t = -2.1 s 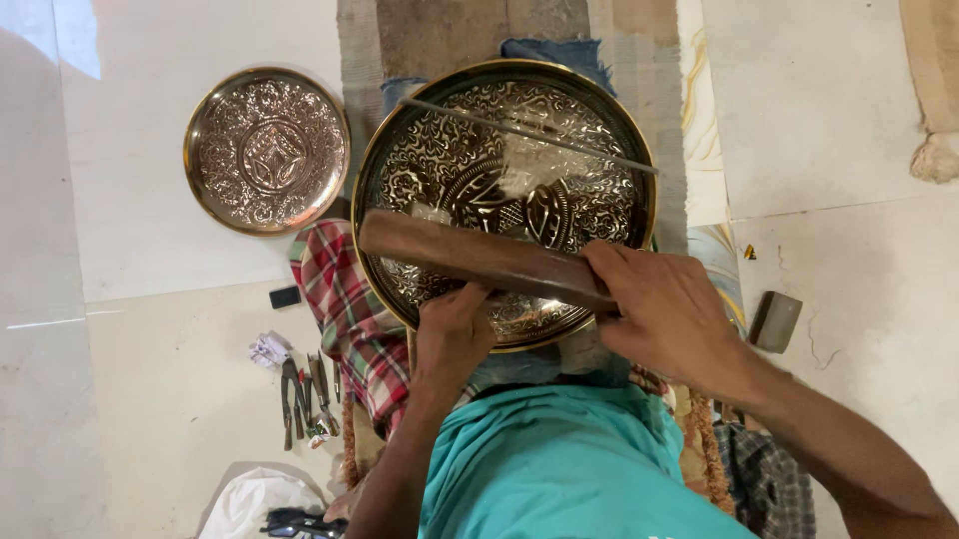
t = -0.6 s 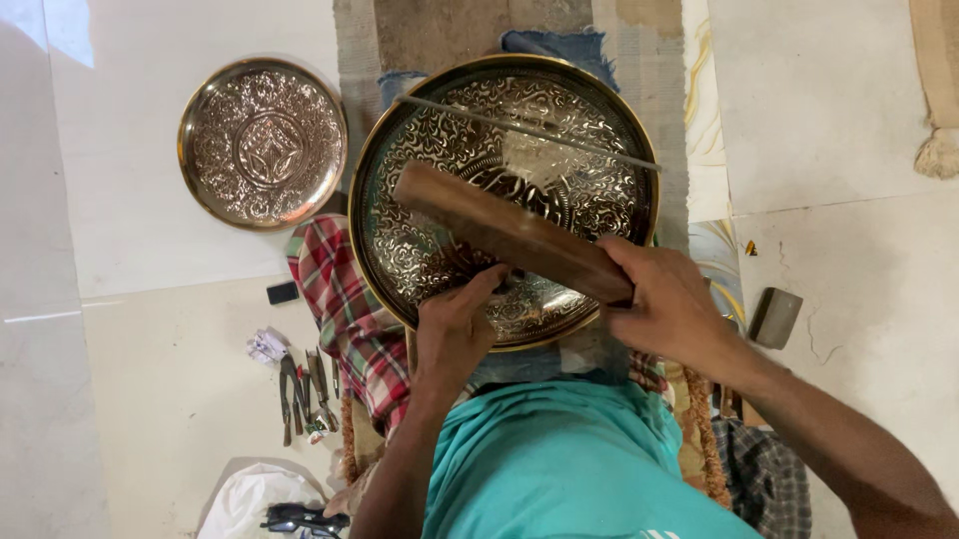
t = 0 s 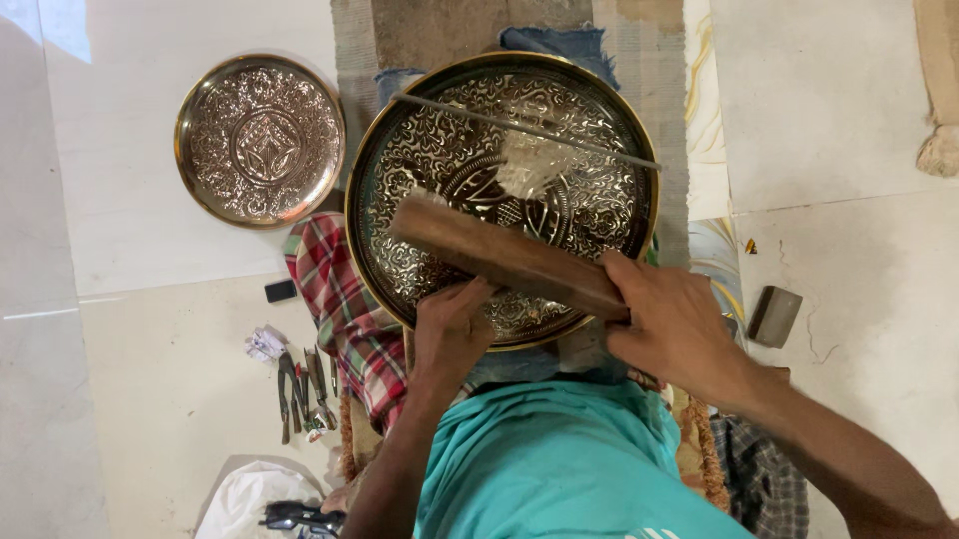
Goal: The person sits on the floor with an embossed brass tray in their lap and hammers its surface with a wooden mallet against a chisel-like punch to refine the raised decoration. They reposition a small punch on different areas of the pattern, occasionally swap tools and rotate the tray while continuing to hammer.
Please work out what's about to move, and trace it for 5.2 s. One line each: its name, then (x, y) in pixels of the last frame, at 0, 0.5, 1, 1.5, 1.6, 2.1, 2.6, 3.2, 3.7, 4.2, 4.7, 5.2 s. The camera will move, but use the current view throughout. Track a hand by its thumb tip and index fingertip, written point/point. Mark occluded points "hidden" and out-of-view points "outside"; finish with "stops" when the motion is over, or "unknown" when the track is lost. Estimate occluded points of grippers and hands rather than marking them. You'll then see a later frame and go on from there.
wooden mallet stick: (509, 259) (501, 248) (487, 246) (577, 233) (595, 251) (632, 231) (549, 262) (569, 260) (565, 276) (607, 277) (579, 266) (700, 200)
small metal punch: (493, 284) (496, 281) (494, 281) (521, 262) (535, 273) (536, 278) (536, 280) (535, 282) (528, 283) (548, 283) (541, 282) (413, 281)
left hand: (473, 305)/(498, 276) (474, 297)/(496, 262) (472, 301)/(491, 275) (488, 290)/(517, 255) (491, 293)/(527, 256) (487, 294)/(529, 265) (484, 300)/(530, 259) (482, 304)/(532, 273) (486, 301)/(536, 269) (490, 299)/(546, 265) (495, 300)/(550, 266) (426, 277)/(428, 264)
right hand: (615, 327)/(605, 265) (601, 303)/(594, 251) (593, 300)/(596, 252) (558, 340)/(571, 309) (564, 350)/(575, 324) (615, 326)/(630, 301) (625, 335)/(630, 299) (621, 340)/(636, 304) (621, 343)/(632, 302) (618, 342)/(630, 314) (629, 336)/(636, 305) (632, 286)/(649, 271)

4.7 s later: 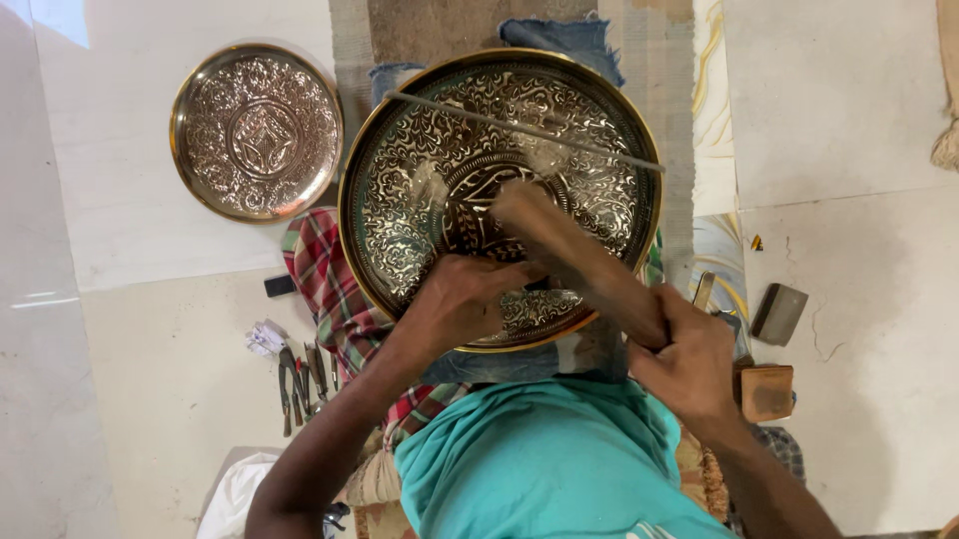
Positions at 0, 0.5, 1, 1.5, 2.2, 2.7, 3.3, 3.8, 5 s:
wooden mallet stick: (580, 265) (705, 198) (696, 206) (596, 270) (511, 253) (484, 283) (475, 250) (463, 255) (472, 271)
small metal punch: (541, 281) (410, 282) (398, 264) (453, 275) (489, 294) (491, 295) (493, 297) hidden hidden
left hand: (495, 299)/(550, 266) (424, 278)/(425, 266) (397, 237)/(391, 223) (473, 284)/(480, 280) (474, 316)/(485, 285) (478, 315)/(485, 291) (477, 322)/(479, 283) (478, 316)/(476, 286) (482, 329)/(483, 276)
right hand: (630, 336)/(638, 305) (634, 285)/(652, 270) (622, 287)/(642, 279) (587, 336)/(595, 309) (610, 306)/(594, 245) (615, 312)/(601, 266) (588, 315)/(582, 267) (597, 316)/(587, 267) (602, 312)/(591, 267)

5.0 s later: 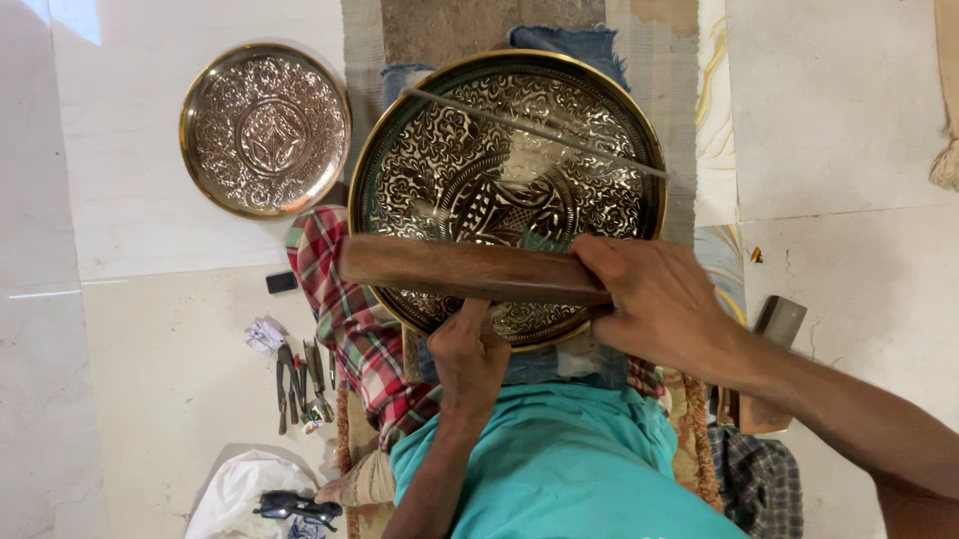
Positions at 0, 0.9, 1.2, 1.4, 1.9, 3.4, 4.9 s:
wooden mallet stick: (475, 271) (472, 264) (457, 239) (474, 270) (583, 253) (507, 279) (529, 251)
small metal punch: hidden (491, 298) (492, 289) (497, 287) (509, 282) hidden (514, 286)
left hand: (483, 330)/(485, 277) (482, 311)/(485, 275) (481, 320)/(479, 278) (479, 309)/(488, 286) (479, 294)/(507, 263) (482, 305)/(496, 292) (480, 306)/(507, 276)
right hand: (603, 315)/(593, 271) (601, 298)/(596, 258) (581, 295)/(582, 248) (600, 304)/(582, 263) (589, 334)/(601, 307) (617, 335)/(616, 288) (610, 326)/(617, 284)

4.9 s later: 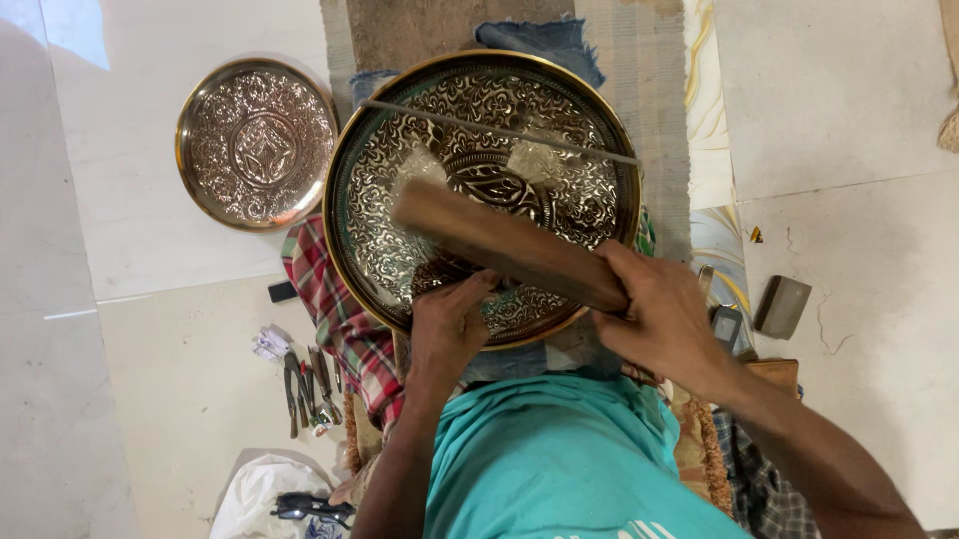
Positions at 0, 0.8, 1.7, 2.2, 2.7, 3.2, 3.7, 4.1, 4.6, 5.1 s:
wooden mallet stick: (512, 246) (535, 233) (601, 274) (655, 221) (545, 264) (550, 264) (617, 258) (622, 267) (608, 263) (589, 269)
small metal punch: (502, 281) (508, 277) (532, 274) (536, 276) (538, 278) (539, 280) (541, 282) (542, 284) (548, 285) (537, 277)
left hand: (470, 303)/(495, 272) (471, 300)/(495, 266) (486, 296)/(525, 259) (484, 292)/(528, 263) (488, 292)/(529, 269) (486, 297)/(531, 265) (485, 294)/(536, 267) (486, 302)/(537, 266) (486, 298)/(541, 268) (487, 293)/(536, 264)
right hand: (597, 315)/(602, 274) (605, 305)/(608, 266) (587, 354)/(600, 327) (624, 316)/(639, 295) (623, 332)/(629, 282) (621, 330)/(627, 292) (630, 336)/(637, 303) (624, 342)/(634, 309) (636, 339)/(641, 306) (639, 335)/(643, 307)

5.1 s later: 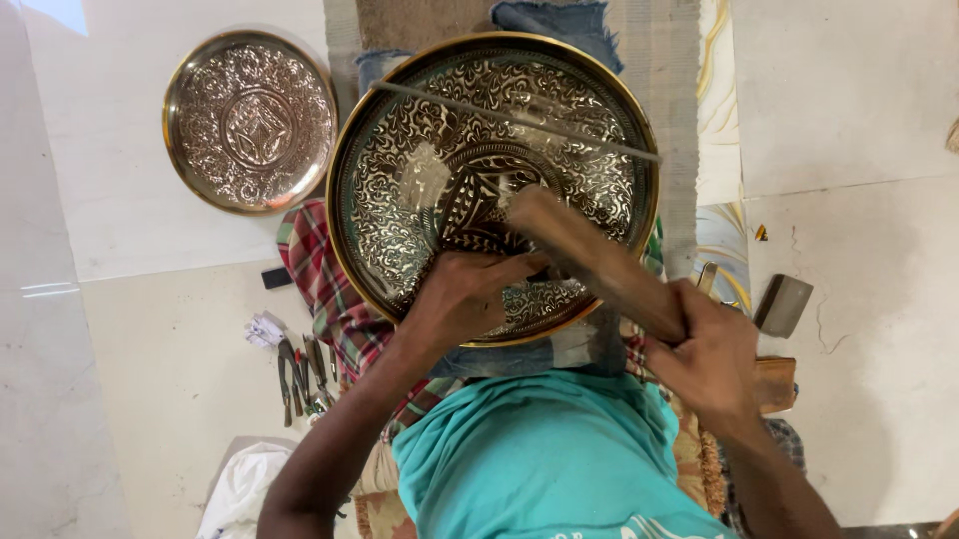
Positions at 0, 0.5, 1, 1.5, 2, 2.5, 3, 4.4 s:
wooden mallet stick: (596, 265) (683, 201) (764, 142) (790, 147) (803, 4) (775, 69) (834, 231) (478, 280)
small metal punch: (545, 273) (394, 284) (339, 199) (275, 43) (314, 128) (301, 107) (408, 305) hidden
thin metal rod: (517, 120) (517, 120) (517, 120) (517, 120) (482, 120) (500, 145) (509, 159) (509, 159)
left hand: (493, 287)/(545, 259) (404, 270)/(410, 256) (369, 194)/(343, 181) (289, 65)/(326, 53) (365, 114)/(334, 111) (359, 116)/(335, 103) (421, 319)/(422, 294) (471, 305)/(479, 289)
right hand: (646, 333)/(650, 305) (627, 280)/(648, 266) (651, 244)/(674, 235) (675, 238)/(693, 189) (659, 98)/(681, 76) (670, 146)/(681, 148) (691, 259)/(731, 251) (619, 307)/(614, 270)

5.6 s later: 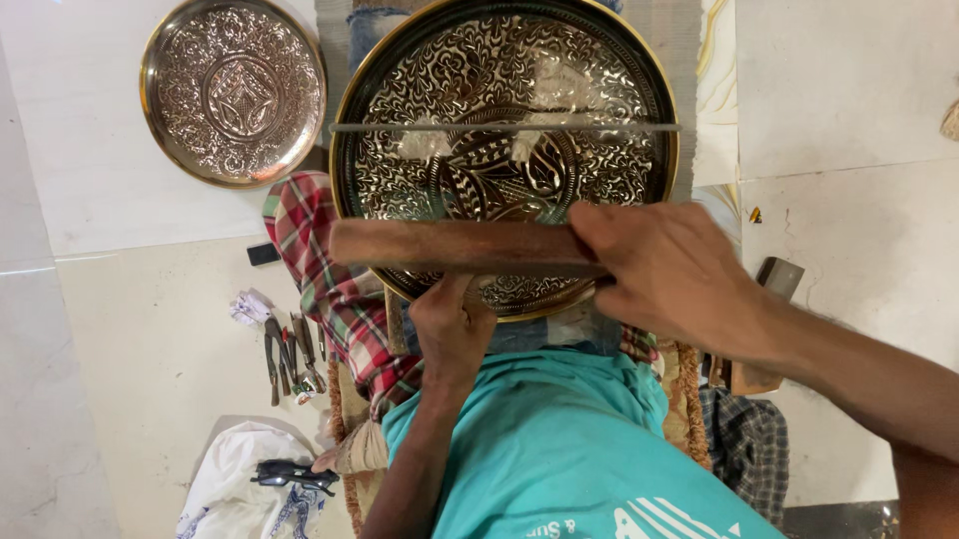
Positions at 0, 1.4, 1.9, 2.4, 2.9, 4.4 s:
wooden mallet stick: (469, 247) (455, 214) (449, 203) (463, 217) (594, 245) (509, 210)
small metal punch: hidden hidden (487, 260) (466, 271) (499, 252) (500, 254)
left hand: (470, 285)/(481, 258) (469, 283)/(476, 268) (466, 286)/(473, 246) (458, 277)/(469, 243) (470, 262)/(504, 231) (471, 268)/(500, 232)
right hand: (608, 280)/(604, 243) (591, 287)/(580, 235) (602, 272)/(598, 225) (599, 280)/(597, 237) (573, 343)/(592, 311) (618, 293)/(615, 231)

